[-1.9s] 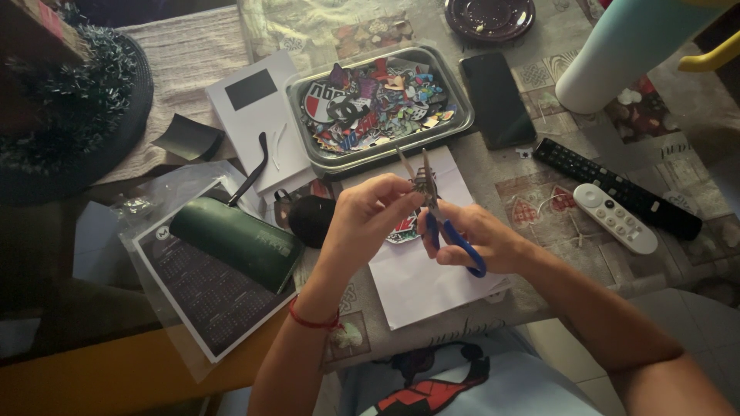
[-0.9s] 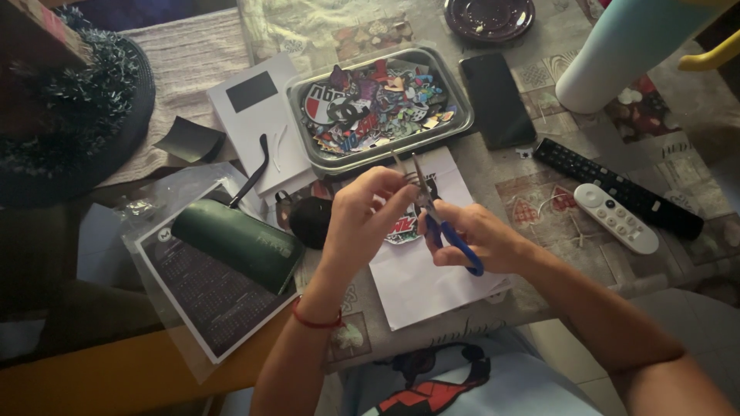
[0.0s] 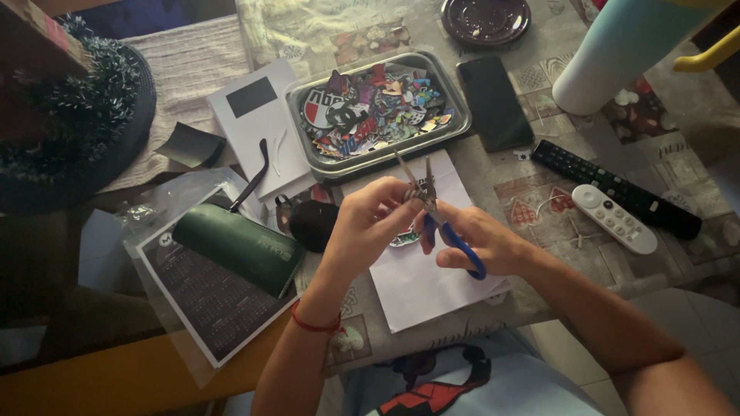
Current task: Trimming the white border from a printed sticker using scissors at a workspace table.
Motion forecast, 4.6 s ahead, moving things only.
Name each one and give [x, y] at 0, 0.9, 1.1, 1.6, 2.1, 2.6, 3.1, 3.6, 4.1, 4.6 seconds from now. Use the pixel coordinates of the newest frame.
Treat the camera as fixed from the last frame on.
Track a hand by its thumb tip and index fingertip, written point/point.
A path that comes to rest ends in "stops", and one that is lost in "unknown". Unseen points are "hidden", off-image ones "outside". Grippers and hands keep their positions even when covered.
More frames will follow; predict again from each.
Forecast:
blue-handled scissors: [434, 214] [480, 180] [483, 176] [480, 177] [478, 180] [446, 198] [457, 192] [473, 178] [488, 162] [535, 133]
small dark patterned sticker: [414, 193] [417, 189] [405, 181] [392, 166] [393, 167] [407, 176] [331, 142] hidden hidden hidden
left hand: [426, 208]/[422, 204] [418, 197]/[420, 191] [408, 191]/[406, 175] [393, 175]/[382, 169] [394, 176]/[390, 166] [407, 183]/[414, 182] [324, 154]/[341, 152] [347, 129]/[350, 119] [349, 142]/[350, 127] [399, 221]/[401, 205]
right hand: [431, 260]/[417, 226] [441, 215]/[443, 185] [441, 208]/[446, 180] [440, 210]/[445, 182] [439, 211]/[443, 185] [427, 231]/[433, 212] [436, 227]/[437, 205] [446, 210]/[446, 190] [472, 197]/[458, 177] [518, 145]/[491, 142]

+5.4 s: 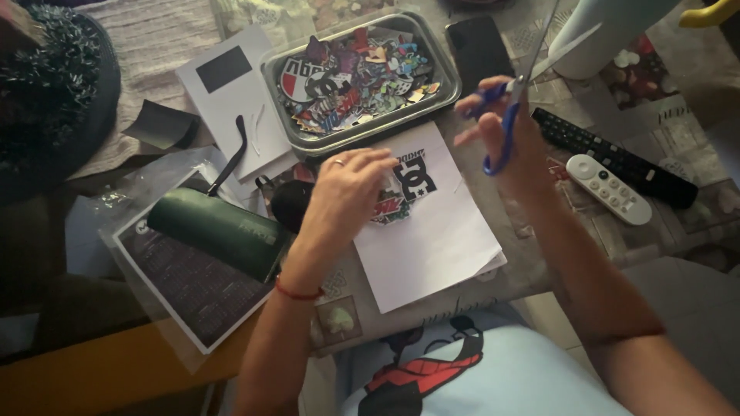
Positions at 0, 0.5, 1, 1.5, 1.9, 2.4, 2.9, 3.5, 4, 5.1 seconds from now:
blue-handled scissors: [516, 92] [499, 111] [516, 119] [452, 160] [455, 163] [466, 161] [435, 169] [408, 184] [420, 177] [411, 186]
black and white DC logo sticker: [414, 179] [415, 179] [423, 183] [411, 179] [410, 180] [372, 152] [368, 156] [382, 158] [362, 142] [368, 142]
left hand: [386, 180]/[397, 162] [407, 193]/[391, 160] [414, 187]/[412, 175] [404, 184]/[399, 181] [413, 192]/[404, 197] [378, 158]/[378, 182] [370, 161]/[370, 187] [377, 161]/[381, 187] [355, 152]/[370, 179] [368, 158]/[375, 178]
right hand: [484, 120]/[478, 95] [458, 142]/[473, 107] [471, 154]/[479, 110] [425, 181]/[432, 153] [424, 189]/[432, 161] [428, 199]/[429, 163] [410, 205]/[405, 175] [395, 228]/[395, 196] [403, 212]/[401, 186] [399, 223]/[397, 197]

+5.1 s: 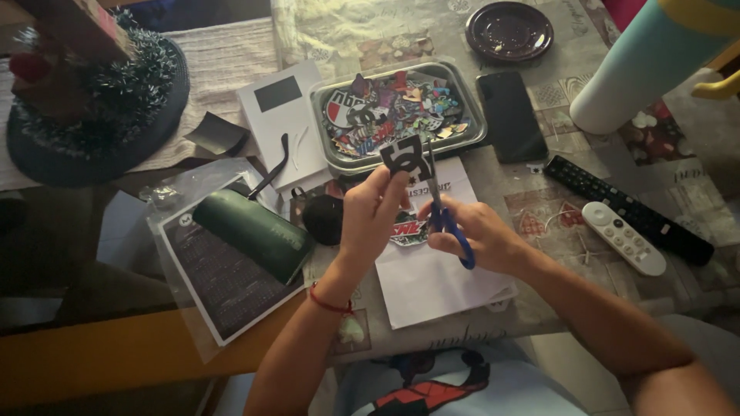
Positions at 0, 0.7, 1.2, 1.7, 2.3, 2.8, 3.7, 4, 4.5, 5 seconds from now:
blue-handled scissors: [438, 207] [437, 206] [440, 207] [441, 211] [439, 210] [442, 214] [449, 215] [451, 214] [443, 220] [442, 224]
black and white DC logo sticker: [407, 159] [400, 161] [406, 166] [409, 175] [406, 178] [403, 173] [424, 192] [426, 193] [424, 201] [423, 206]
left hand: [402, 176]/[406, 195] [407, 176]/[408, 192] [412, 183]/[409, 201] [414, 191]/[408, 212] [410, 198]/[405, 214] [406, 185]/[403, 205] [438, 210]/[428, 202] [432, 202]/[422, 177] [413, 187]/[419, 194] [418, 189]/[418, 206]
right hand: [424, 239]/[423, 216] [421, 243]/[433, 235] [426, 239]/[435, 235] [427, 245]/[438, 237] [427, 251]/[441, 241] [435, 254]/[441, 240] [434, 250]/[443, 242] [435, 248]/[443, 240] [432, 255]/[436, 245] [431, 265]/[434, 249]

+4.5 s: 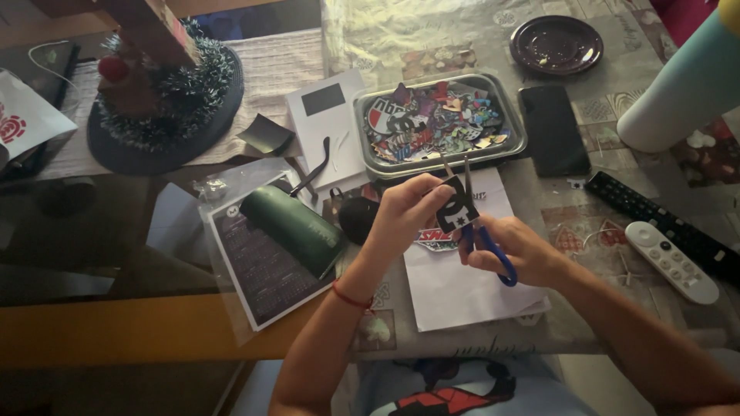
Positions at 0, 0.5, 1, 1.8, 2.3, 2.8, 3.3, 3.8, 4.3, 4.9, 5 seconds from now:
blue-handled scissors: [474, 224] [473, 227] [473, 227] [469, 227] [470, 228] [470, 229] [473, 222] [480, 211] [484, 210] stops
black and white DC logo sticker: [456, 205] [455, 210] [456, 210] [451, 210] [450, 217] [446, 221] [455, 212] [452, 189] [460, 193] [457, 183] [457, 183]
left hand: [446, 190]/[451, 198] [451, 193]/[449, 209] [449, 193]/[449, 208] [445, 193]/[448, 209] [450, 200]/[443, 218] [448, 205]/[439, 222] [453, 206]/[442, 219] [447, 194]/[448, 209] [454, 205]/[458, 197] [446, 193]/[461, 179] [445, 193]/[462, 178]
right hand: [460, 258]/[465, 250] [459, 266]/[463, 252] [463, 266]/[462, 250] [454, 263]/[464, 252] [455, 269]/[461, 255] [453, 267]/[462, 251] [455, 258]/[466, 248] [459, 253]/[464, 240] [460, 246]/[467, 237] [460, 240]/[472, 232] [459, 240]/[470, 232]

